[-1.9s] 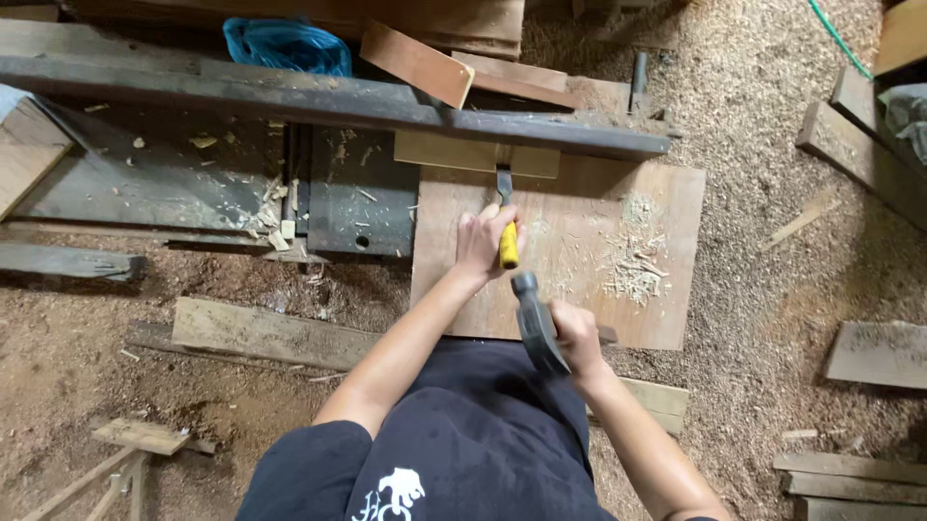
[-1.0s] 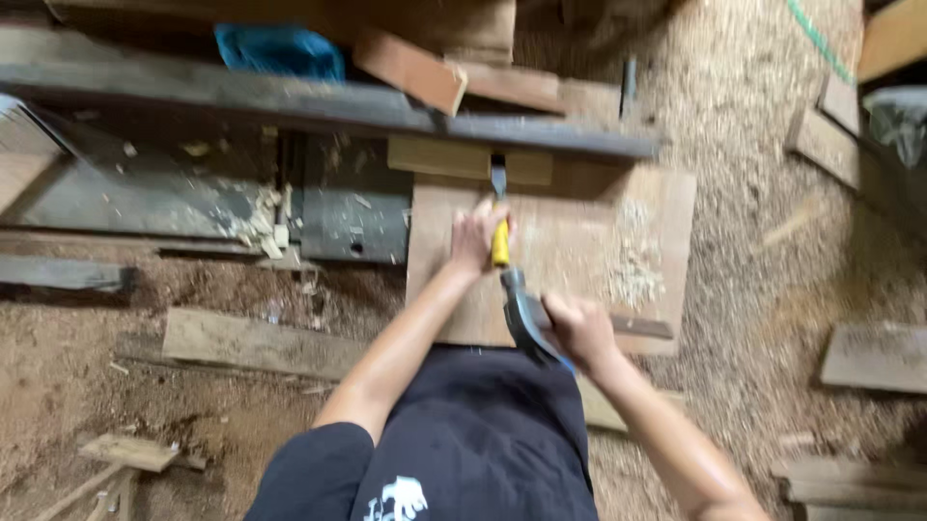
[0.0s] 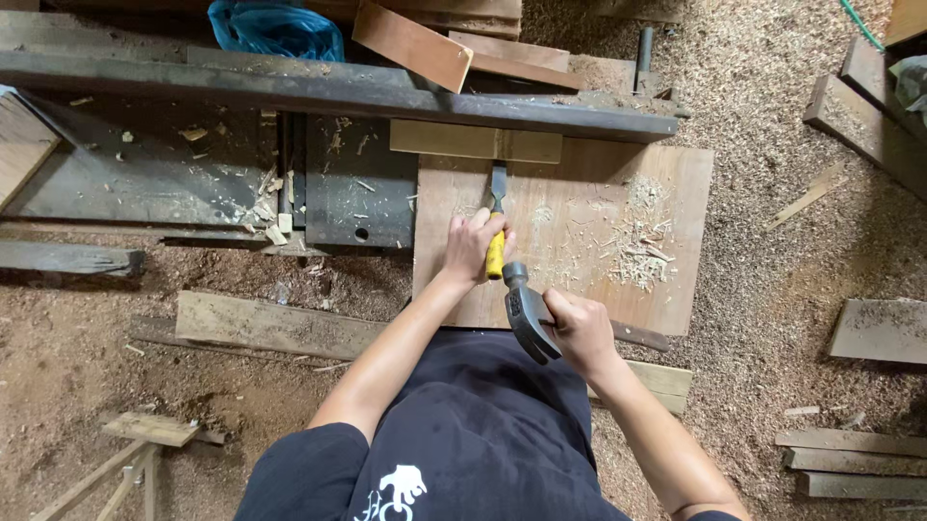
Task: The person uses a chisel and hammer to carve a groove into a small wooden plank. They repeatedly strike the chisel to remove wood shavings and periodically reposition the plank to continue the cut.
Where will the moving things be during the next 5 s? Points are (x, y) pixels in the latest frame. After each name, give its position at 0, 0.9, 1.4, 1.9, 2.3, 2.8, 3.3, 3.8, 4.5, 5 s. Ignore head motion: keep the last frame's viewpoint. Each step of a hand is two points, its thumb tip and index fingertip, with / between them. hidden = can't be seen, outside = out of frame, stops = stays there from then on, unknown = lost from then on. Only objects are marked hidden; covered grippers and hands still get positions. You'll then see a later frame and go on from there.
left hand: (512, 234)/(504, 232) (515, 235)/(507, 232) (517, 236)/(510, 234) (516, 233)/(508, 231) (519, 231)/(509, 230) (517, 226)/(510, 223) (515, 221)/(509, 216) stops
right hand: (540, 314)/(552, 310) (539, 314)/(551, 309) (537, 312)/(550, 308) (539, 314)/(550, 310) (538, 314)/(550, 309) (536, 315)/(546, 311) (523, 313)/(545, 311) (528, 317)/(539, 311) (531, 296)/(540, 299) (539, 299)/(545, 301)

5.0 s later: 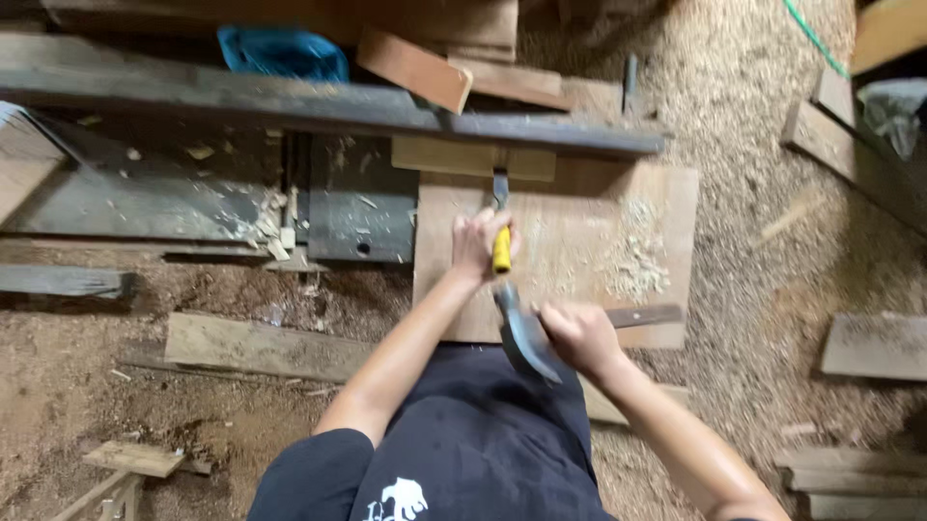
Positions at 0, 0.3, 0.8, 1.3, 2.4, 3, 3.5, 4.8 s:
claw hammer with wooden handle: (533, 334) (535, 325) (534, 322) (523, 295) (536, 336) (534, 332) (538, 328) (542, 334)
left hand: (514, 226)/(510, 221) (511, 230)/(509, 223) (512, 226)/(510, 219) (506, 226)/(504, 221) (519, 232)/(511, 228) (521, 230)/(513, 224) (519, 231)/(513, 224) (521, 222)/(513, 197)
right hand: (543, 304)/(549, 306) (540, 301)/(551, 306) (542, 311)/(545, 311) (546, 306)/(544, 301) (533, 318)/(552, 324) (534, 322)/(554, 328) (538, 316)/(545, 308) (543, 319)/(550, 319)

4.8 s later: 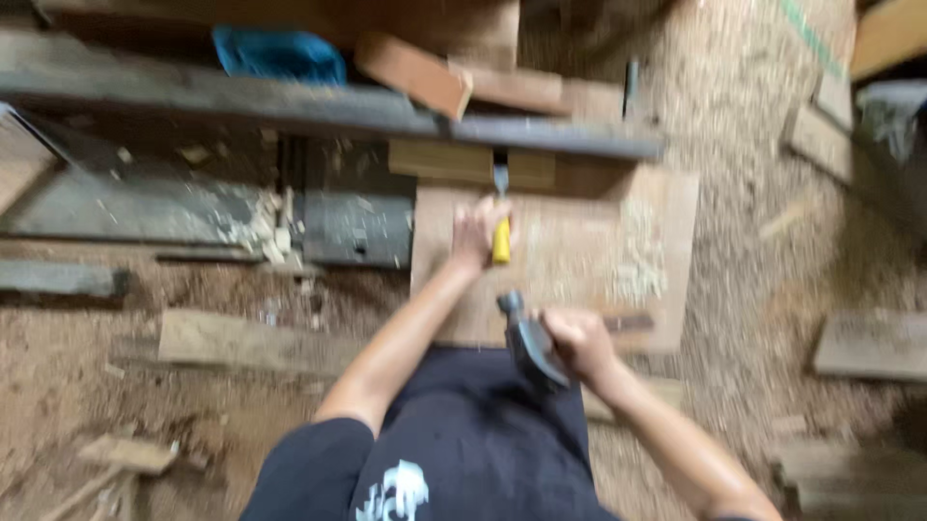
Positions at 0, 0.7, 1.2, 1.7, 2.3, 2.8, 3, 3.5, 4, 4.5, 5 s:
yellow-handled chisel: (501, 221) (502, 239) (498, 238) (499, 232) (503, 229) (505, 229) (501, 227) (495, 240) (484, 229) (500, 245) (501, 244)
claw hammer with wooden handle: (535, 337) (535, 336) (524, 317) (531, 324) (537, 330) (536, 328) (526, 323) (545, 327) (543, 325) (538, 323) (532, 337)
left hand: (515, 229)/(507, 205) (514, 245)/(507, 243) (512, 247)/(506, 243) (514, 241)/(507, 236) (518, 232)/(510, 231) (518, 231)/(511, 228) (513, 228)/(507, 225) (510, 247)/(505, 244) (505, 235)/(493, 237) (518, 252)/(509, 252) (514, 252)/(508, 247)
right hand: (536, 322)/(542, 322) (541, 338)/(550, 333) (530, 327)/(540, 322) (543, 337)/(547, 329) (534, 328)/(549, 328) (531, 315)/(541, 314) (531, 319)/(538, 313) (543, 334)/(560, 330) (540, 331)/(560, 334) (533, 328)/(552, 328) (526, 333)/(543, 330)

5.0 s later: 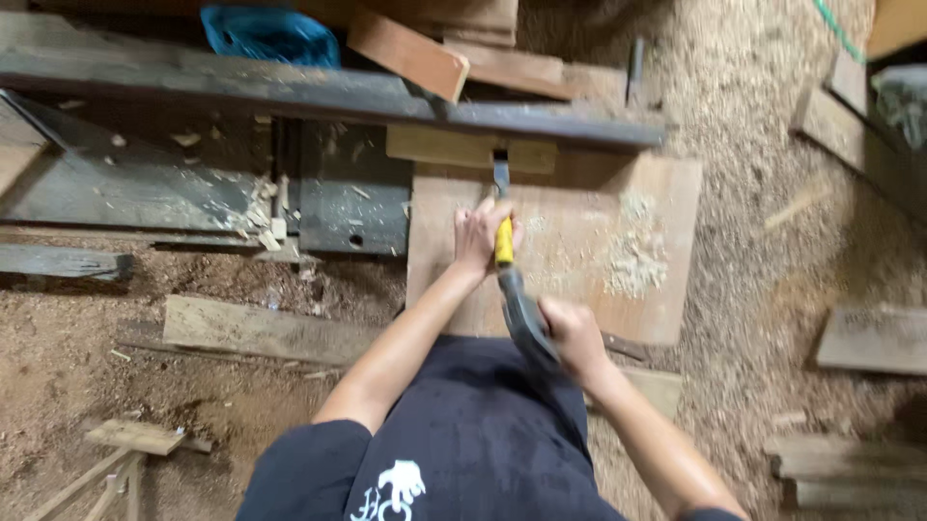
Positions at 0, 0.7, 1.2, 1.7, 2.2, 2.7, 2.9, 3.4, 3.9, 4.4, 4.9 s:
yellow-handled chisel: (504, 219) (500, 216) (506, 214) (507, 207) (508, 212) (512, 205) (510, 210) (505, 203) stops
claw hammer with wooden handle: (532, 317) (559, 310) (544, 299) (563, 311) (580, 282) (558, 311) (567, 327) (529, 310) (512, 360) (529, 394) (552, 448)
left hand: (518, 227)/(511, 222) (517, 224)/(510, 222) (520, 221)/(517, 214) (522, 218)/(514, 212) (526, 217)/(518, 214) (527, 212)/(520, 205) (525, 217)/(519, 209) (518, 215)/(513, 212) (517, 210)/(513, 206) (515, 210)/(513, 204) (510, 201)/(516, 196)
right hand: (525, 313)/(543, 310) (544, 312)/(561, 317) (534, 311)/(548, 313) (541, 300)/(546, 300) (551, 301)/(560, 306) (534, 299)/(542, 299) (533, 302)/(549, 306) (537, 304)/(547, 306) (528, 298)/(540, 294) (532, 299)/(545, 301) (535, 306)/(550, 304)

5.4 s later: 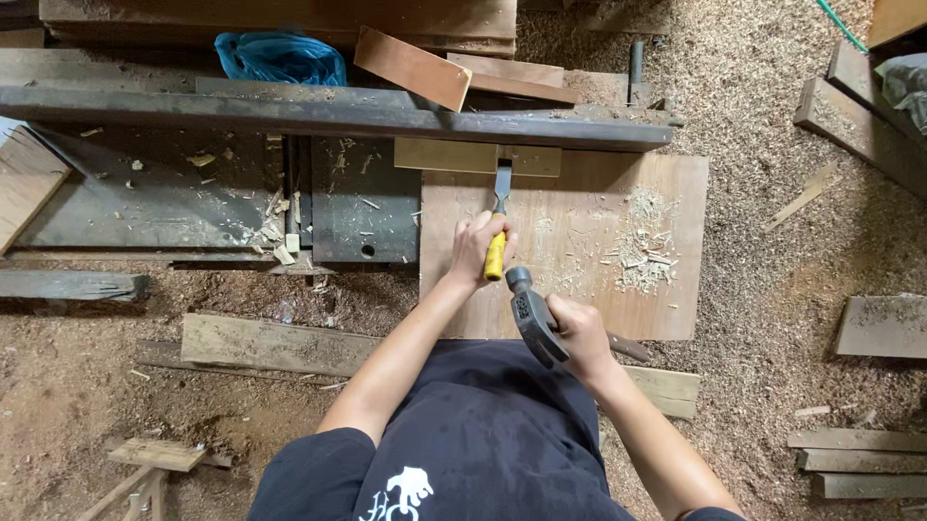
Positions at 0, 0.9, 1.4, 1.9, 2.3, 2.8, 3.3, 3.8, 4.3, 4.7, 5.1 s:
yellow-handled chisel: (498, 227) (503, 219) (490, 210) (478, 242) (483, 243) (478, 242) (469, 249) (472, 261) (488, 266) stops
claw hammer with wooden handle: (540, 318) (518, 291) (551, 298) (560, 231) (559, 237) (603, 240) stops
small pale wooden plank with groove: (477, 158) (477, 158) (477, 158) (477, 158) (477, 158) (496, 148) (493, 191) (499, 194) (487, 192) stops
left hand: (514, 235)/(507, 234) (514, 227)/(512, 223) (507, 221)/(496, 215) (499, 254)/(486, 250) (502, 251)/(489, 246) (500, 247)/(489, 244) (490, 250)/(480, 251) (492, 265)/(478, 260) (507, 279)/(495, 272) stops
right hand: (534, 321)/(553, 320) (524, 308)/(538, 308) (543, 303)/(547, 296) (553, 243)/(561, 238) (546, 242)/(546, 223) (543, 162)/(578, 160) (544, 225)/(546, 238) (529, 246)/(540, 241) (517, 221)/(521, 220) (516, 218)/(523, 214) (523, 218)/(518, 210)

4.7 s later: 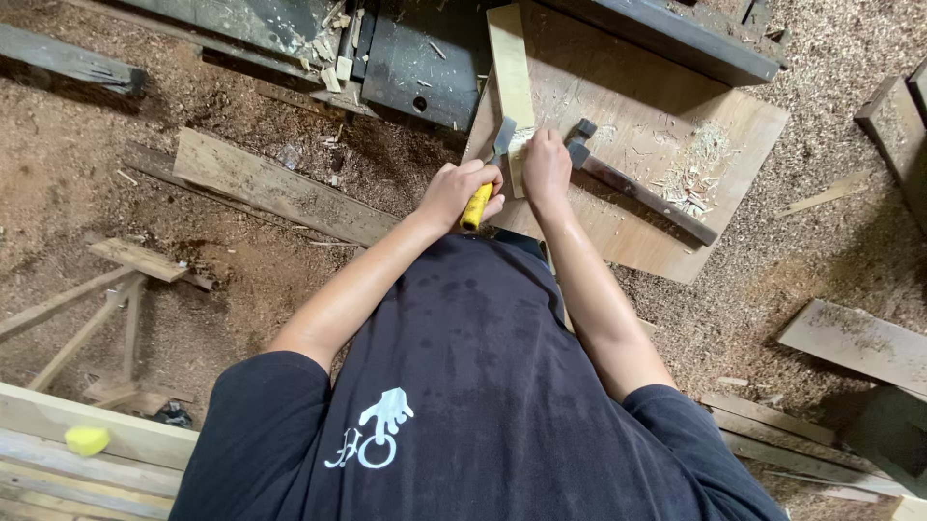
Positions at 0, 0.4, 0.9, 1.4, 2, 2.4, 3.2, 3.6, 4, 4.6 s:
yellow-handled chisel: (487, 182) (488, 178) (485, 171) (483, 170) (484, 170) (482, 170) (480, 169) (481, 172) (485, 170) (478, 162)
small pale wooden plank with groove: (513, 94) (513, 94) (513, 94) (513, 94) (513, 94) (513, 94) (513, 94) (513, 94) (530, 110) (573, 126)
left hand: (501, 200)/(491, 187) (503, 196)/(493, 183) (503, 195)/(490, 179) (500, 190)/(489, 177) (501, 192)/(488, 178) (500, 193)/(487, 177) (497, 189)/(487, 177) (496, 189)/(488, 178) (502, 187)/(492, 177) (497, 178)/(484, 174)
right hand: (529, 139)/(537, 137) (535, 142)/(534, 131) (548, 136)/(551, 134) (528, 146)/(527, 144) (516, 141)/(528, 136) (520, 133)/(529, 132) (515, 146)/(519, 146) (558, 187)/(566, 186) (505, 181)/(538, 178) (531, 199)/(523, 191)

